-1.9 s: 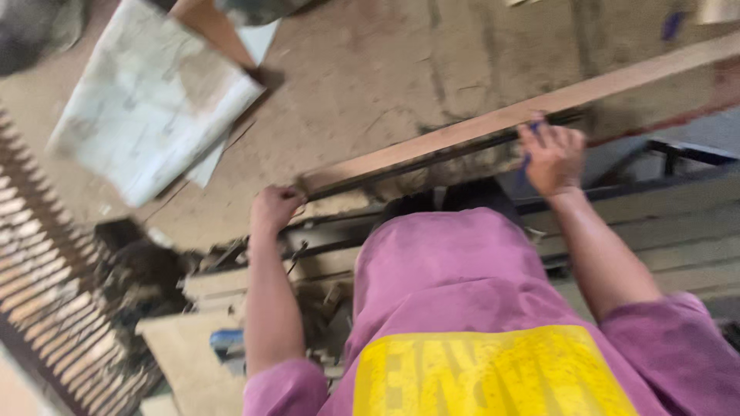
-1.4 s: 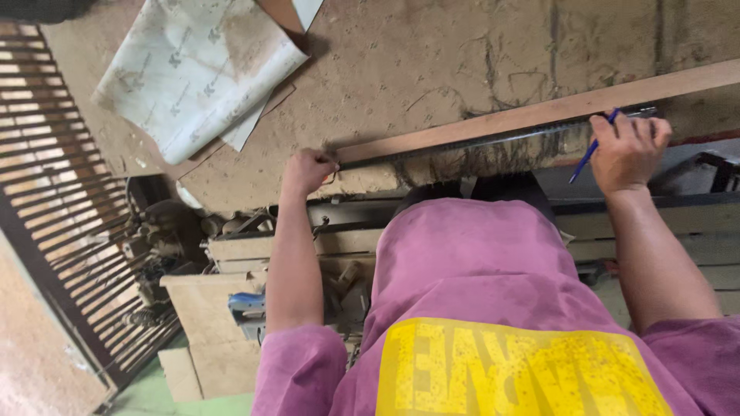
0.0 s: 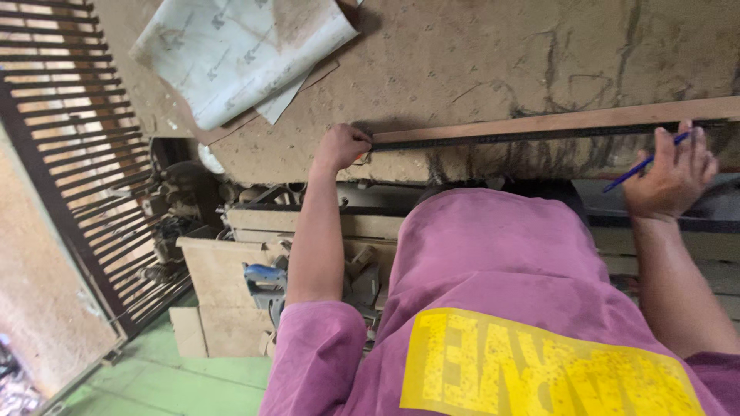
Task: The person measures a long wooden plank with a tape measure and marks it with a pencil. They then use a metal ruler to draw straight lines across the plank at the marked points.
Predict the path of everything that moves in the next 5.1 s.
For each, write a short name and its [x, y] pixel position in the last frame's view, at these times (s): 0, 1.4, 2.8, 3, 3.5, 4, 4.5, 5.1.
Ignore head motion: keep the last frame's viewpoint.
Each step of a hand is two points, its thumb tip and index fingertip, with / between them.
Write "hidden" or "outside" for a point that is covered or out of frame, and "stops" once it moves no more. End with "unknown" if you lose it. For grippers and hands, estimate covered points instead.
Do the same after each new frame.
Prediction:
blue pen: [646, 163] [623, 173] [625, 147] [569, 136] [560, 154] [549, 163] [544, 162] [538, 168]
right hand: [647, 167]/[660, 148] [625, 164]/[649, 141] [618, 144]/[634, 120] [562, 135]/[575, 111] [561, 136]/[564, 117] [551, 152]/[547, 134] [548, 152]/[544, 137] [544, 150]/[544, 133]

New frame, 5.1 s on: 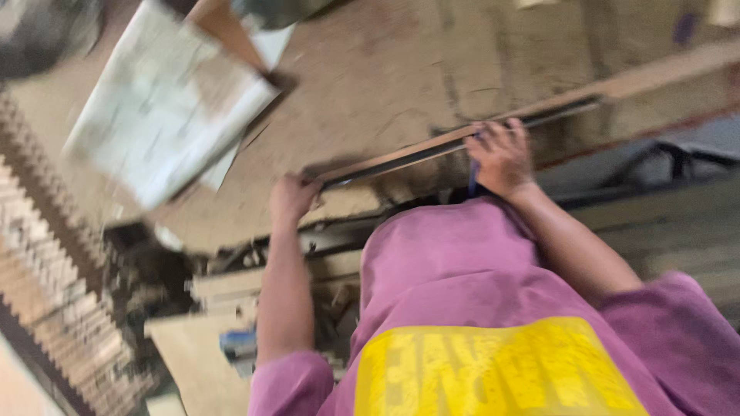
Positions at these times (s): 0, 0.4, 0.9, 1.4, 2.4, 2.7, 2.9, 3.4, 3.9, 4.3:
blue pen: [474, 171] [460, 156] [421, 168] [386, 179] [438, 173] [455, 167] [452, 169] [453, 170] [458, 167] [460, 163]
left hand: [320, 183]/[313, 185] [317, 175]/[317, 175] [322, 178]/[316, 180] [322, 189]/[318, 186] [309, 197]/[303, 194] stops
right hand: [475, 155]/[471, 141] [448, 153]/[447, 132] [402, 187]/[375, 175] [401, 187]/[374, 181] [439, 166]/[419, 155] [459, 168]/[444, 152] [456, 169]/[441, 153] [458, 167]/[440, 152] [461, 164]/[443, 149] [463, 161]/[446, 147]

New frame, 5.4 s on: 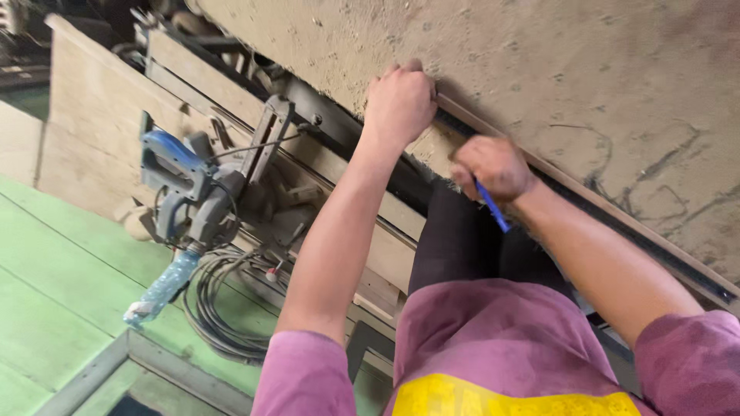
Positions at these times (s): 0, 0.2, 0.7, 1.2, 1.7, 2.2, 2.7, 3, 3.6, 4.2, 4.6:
orange tape measure: [425, 106] [429, 110] [428, 115] [429, 118] [432, 121] [433, 120] [430, 119] [383, 191] [563, 230] [649, 269] [686, 201]
blue pen: [488, 200] [486, 184] [471, 177] [469, 178] [473, 181] [474, 180] [493, 183] [590, 322] [644, 336] [735, 333] outside
left hand: [426, 103]/[425, 99] [428, 106]/[426, 103] [426, 111]/[428, 110] [426, 115]/[426, 111] [430, 115]/[431, 111] [430, 113]/[429, 112] [430, 121]/[428, 115] [407, 195]/[404, 183] [577, 227]/[621, 191] [698, 253]/[680, 231] outside
right hand: [456, 166]/[461, 162] [458, 153]/[465, 137] [450, 160]/[457, 157] [454, 160]/[466, 169] [458, 155]/[472, 170] [458, 154]/[470, 166] [464, 155]/[473, 148] [534, 282]/[535, 249] [660, 319]/[687, 303] outside outside

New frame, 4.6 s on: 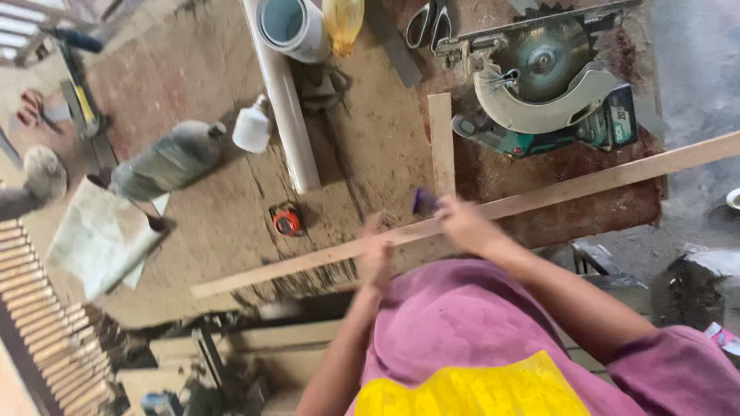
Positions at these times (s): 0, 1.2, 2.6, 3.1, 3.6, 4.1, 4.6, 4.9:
long wooden plank: [486, 213] [486, 213] [489, 199] [516, 162] [508, 162] [512, 165] [475, 179] [471, 190]
blue pen: [430, 205] [343, 175] stops
teal cordless circular saw: [546, 87] [566, 28] [710, 304] [737, 287] outside outside [501, 69] [464, 86]
short wooden block: [442, 144] [412, 165] [611, 123] stops
left hand: [387, 235]/[381, 213] [406, 202]/[393, 185] [555, 223]/[559, 197] [561, 185]/[577, 156] [535, 182]/[551, 158] [508, 216]/[484, 179] [476, 223]/[453, 191] [470, 223]/[455, 195]
right hand: [438, 219]/[434, 214] [563, 83]/[572, 77] [721, 313]/[717, 317] outside outside outside [522, 145]/[495, 111] [482, 136]/[456, 129]

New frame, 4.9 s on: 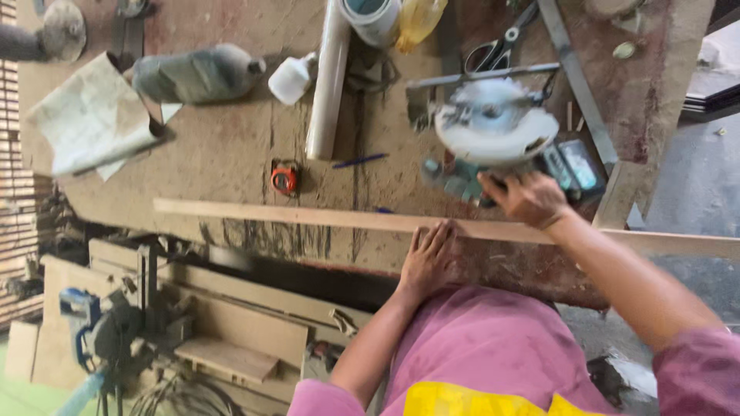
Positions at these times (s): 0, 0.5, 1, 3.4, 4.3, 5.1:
long wooden plank: [462, 229] [471, 230] [471, 230] [471, 230] [550, 246] [564, 256]
blue pen: [360, 161] [360, 161] [373, 167] [528, 244] [509, 264] [584, 290]
teal cordless circular saw: [503, 136] [502, 154] [504, 102] [552, 191] stops
long metal ruler: [576, 81] [576, 81] [576, 81] outside [540, 222] [554, 224]
left hand: [455, 259]/[453, 228] [393, 195]/[382, 184] [374, 168]/[370, 154] [541, 251]/[530, 224] [533, 259]/[520, 263] [555, 289]/[549, 272]
right hand: [500, 187]/[481, 172] [490, 227]/[487, 193] [481, 161]/[493, 122] outside [577, 251]/[580, 238] [585, 278]/[555, 284]

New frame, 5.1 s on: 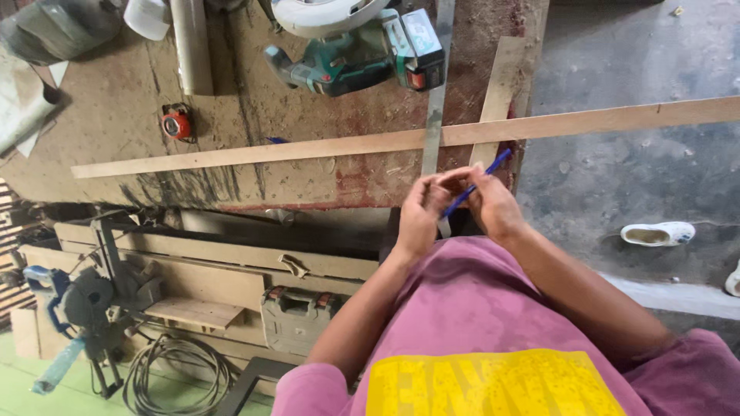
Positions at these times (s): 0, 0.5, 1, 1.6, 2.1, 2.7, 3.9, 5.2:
blue pen: [476, 184] [501, 127] [490, 137] [486, 143] [508, 165] [494, 143] [492, 140] [516, 115]
long metal ruler: [435, 116] [433, 128] [439, 143] stops
left hand: [439, 185]/[441, 171] [441, 180]/[438, 117] [457, 176]/[446, 118] [457, 178]/[450, 120] stops
right hand: [473, 169]/[447, 183] [487, 127]/[486, 116] [473, 145]/[476, 126] [464, 155]/[473, 136] [485, 136]/[481, 127] [463, 142]/[467, 139] [461, 139]/[466, 135] [483, 116]/[481, 119]

